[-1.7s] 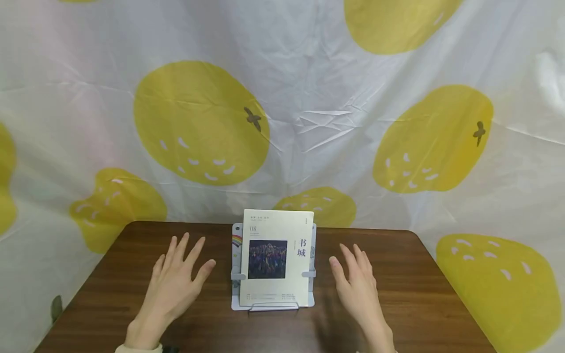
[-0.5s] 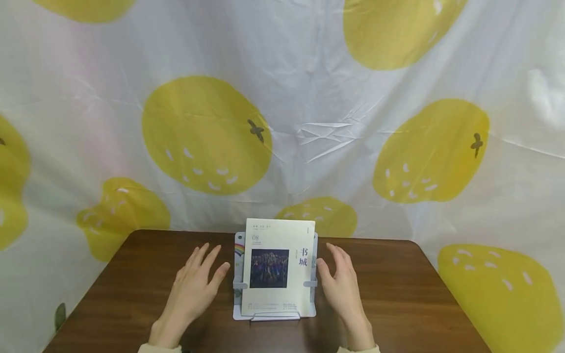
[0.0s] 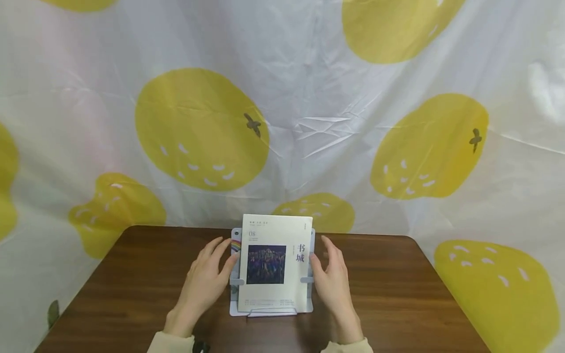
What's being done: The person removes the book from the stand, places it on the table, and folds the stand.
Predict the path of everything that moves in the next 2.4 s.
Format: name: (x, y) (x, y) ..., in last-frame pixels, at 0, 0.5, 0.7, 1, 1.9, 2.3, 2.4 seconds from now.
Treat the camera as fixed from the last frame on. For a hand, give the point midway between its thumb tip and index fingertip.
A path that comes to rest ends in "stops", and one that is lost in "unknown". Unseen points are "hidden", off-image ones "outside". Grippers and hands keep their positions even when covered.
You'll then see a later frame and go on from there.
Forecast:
white book with dark cover picture: (275, 264) (275, 263) (275, 263) (276, 263) (277, 249) (280, 232) (279, 230)
left hand: (240, 243) (247, 244) (250, 245) (249, 245) (253, 230) (253, 216) (253, 214)
right hand: (318, 242) (308, 243) (308, 243) (307, 247) (312, 238) (314, 224) (315, 222)

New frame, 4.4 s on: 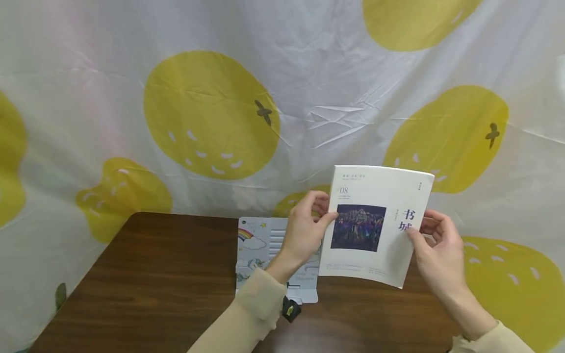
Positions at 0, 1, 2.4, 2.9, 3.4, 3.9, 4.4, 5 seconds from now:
white book with dark cover picture: (374, 226) (411, 262) (400, 301) (401, 306) (400, 308) (400, 307) (397, 307) (395, 304)
left hand: (334, 204) (365, 235) (359, 277) (361, 282) (362, 289) (362, 290) (359, 295) (367, 298)
right hand: (410, 218) (437, 239) (419, 283) (421, 287) (420, 289) (416, 292) (411, 291) (400, 281)

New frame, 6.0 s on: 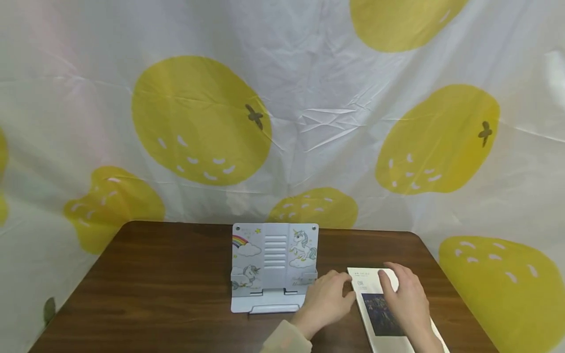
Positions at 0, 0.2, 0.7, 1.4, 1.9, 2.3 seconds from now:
left hand: (352, 280) (341, 275) (310, 260) (267, 241) (250, 230) (247, 230)
right hand: (380, 262) (374, 257) (363, 247) (328, 238) (317, 230) (315, 228)

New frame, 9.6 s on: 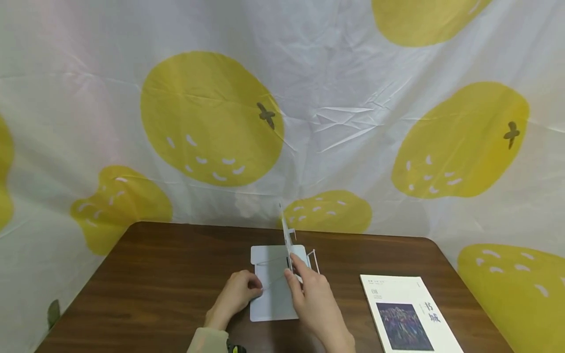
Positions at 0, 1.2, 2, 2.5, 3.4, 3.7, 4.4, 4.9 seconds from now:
pale blue unicorn book stand: (289, 265) (302, 266) (307, 266) (307, 265) (305, 266) (302, 266) (291, 264) (286, 263)
left hand: (266, 285) (278, 259) (286, 267) (283, 268) (283, 263) (281, 255) (280, 238) (283, 231)
right hand: (290, 257) (321, 250) (335, 249) (333, 249) (325, 248) (316, 249) (293, 254) (287, 255)

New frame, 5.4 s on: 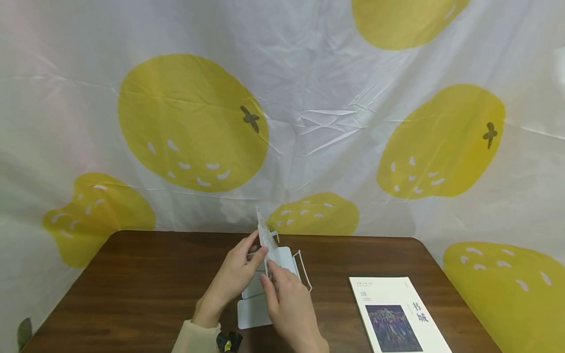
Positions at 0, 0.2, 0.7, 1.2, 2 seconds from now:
left hand: (268, 235) (267, 235) (262, 237) (258, 239) (250, 242)
right hand: (270, 264) (267, 265) (260, 269) (257, 272) (252, 277)

